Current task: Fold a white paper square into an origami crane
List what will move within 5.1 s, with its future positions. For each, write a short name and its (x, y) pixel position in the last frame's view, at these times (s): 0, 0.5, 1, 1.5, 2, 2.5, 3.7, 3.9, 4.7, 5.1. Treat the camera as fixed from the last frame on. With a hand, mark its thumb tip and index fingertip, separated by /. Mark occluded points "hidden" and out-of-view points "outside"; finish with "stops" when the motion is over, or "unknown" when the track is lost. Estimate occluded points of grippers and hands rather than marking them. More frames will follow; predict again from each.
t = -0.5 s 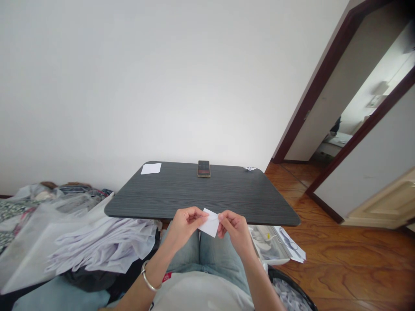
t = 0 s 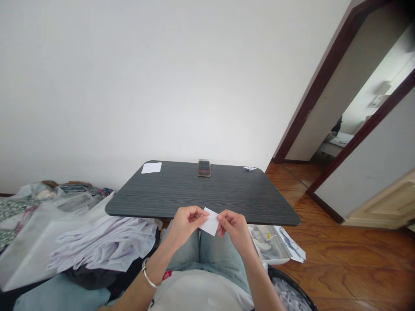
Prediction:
folded white paper square: (209, 222) (210, 222) (210, 223) (209, 223) (210, 224) (207, 222) (208, 221) (207, 219) (204, 220) (206, 212)
left hand: (209, 218)/(209, 218) (209, 218)/(210, 218) (211, 220)/(210, 220) (210, 214)/(207, 214) (212, 216)/(209, 214) (209, 214)/(204, 210) (203, 212)/(202, 205) (203, 209)/(203, 202) (206, 211)/(205, 203) (209, 224)/(208, 208)
right hand: (217, 215)/(218, 226) (217, 214)/(219, 225) (216, 214)/(220, 227) (215, 215)/(219, 227) (213, 216)/(217, 227) (216, 215)/(219, 226) (218, 213)/(222, 225) (218, 213)/(221, 225) (210, 226)/(208, 222) (213, 218)/(211, 216)

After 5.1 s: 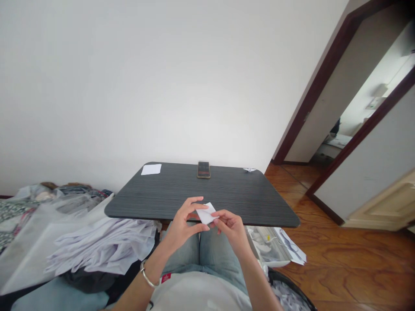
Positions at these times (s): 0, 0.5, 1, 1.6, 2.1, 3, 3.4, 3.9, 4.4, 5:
left hand: (209, 225)/(208, 209) (204, 212)/(206, 217) (205, 215)/(206, 220) (208, 216)/(206, 221) (205, 211)/(201, 218) (205, 210)/(200, 216) (205, 211)/(201, 218) (205, 210)/(201, 216) (204, 209)/(199, 215) (207, 213)/(203, 216)

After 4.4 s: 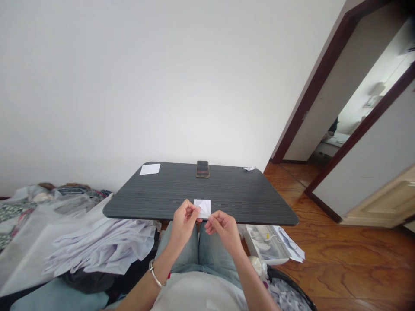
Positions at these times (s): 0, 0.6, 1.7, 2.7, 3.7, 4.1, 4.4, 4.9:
folded white paper square: (202, 209) (207, 212) (209, 216) (206, 218) (207, 215) (205, 217) stops
left hand: (201, 208)/(197, 214) (205, 211)/(201, 215) (209, 216)/(207, 212) (207, 214)/(206, 222) (207, 219)/(206, 223) (206, 221)/(209, 224) (203, 220)/(201, 229) (199, 220)/(199, 231)

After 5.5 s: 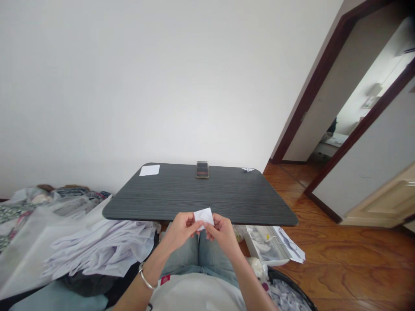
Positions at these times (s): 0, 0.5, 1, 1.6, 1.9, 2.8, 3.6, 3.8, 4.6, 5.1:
left hand: (205, 222)/(203, 228) (202, 219)/(200, 224) (206, 220)/(202, 227) (201, 218)/(206, 215) (203, 219)/(205, 216) (205, 219)/(204, 221) (207, 218)/(207, 224) (206, 217)/(204, 228) (212, 221)/(207, 228) (212, 222)/(208, 228)
right hand: (202, 223)/(206, 228) (209, 223)/(211, 229) (207, 218)/(208, 227) (209, 219)/(210, 228) (208, 219)/(211, 227) (211, 216)/(206, 221) (212, 216)/(211, 225) (212, 215)/(210, 224) (211, 215)/(211, 225) (219, 210)/(221, 227)

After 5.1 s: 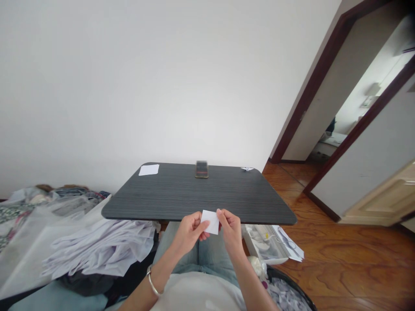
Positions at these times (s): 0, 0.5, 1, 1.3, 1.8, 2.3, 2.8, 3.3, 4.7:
folded white paper square: (209, 222) (209, 221) (209, 221) (208, 221) (210, 218) (212, 217) (209, 219) (207, 219) (205, 210)
left hand: (211, 221)/(207, 227) (210, 220)/(207, 225) (210, 220)/(208, 227) (215, 225)/(213, 230) (215, 227)/(213, 230) (213, 229)/(214, 229) (214, 227)/(211, 231) (207, 218)/(205, 221) (202, 216)/(203, 217)
right hand: (219, 210)/(221, 226) (218, 212)/(217, 222) (215, 213)/(218, 224) (215, 213)/(217, 225) (218, 211)/(218, 222) (219, 210)/(219, 222) (214, 213)/(217, 223) (212, 215)/(215, 224) (209, 219)/(211, 220)

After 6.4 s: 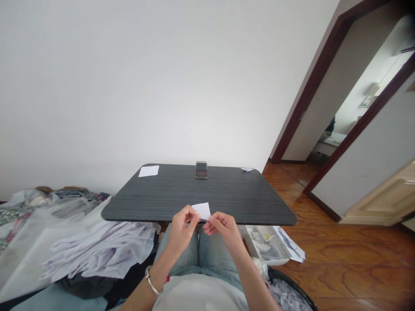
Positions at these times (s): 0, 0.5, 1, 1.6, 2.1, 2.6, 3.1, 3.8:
left hand: (200, 214)/(197, 221) (200, 214)/(197, 221) (201, 213)/(198, 219) (201, 215)/(198, 220) (202, 217)/(199, 223) (203, 216)/(194, 218) (202, 214)/(203, 227) (203, 215)/(203, 228)

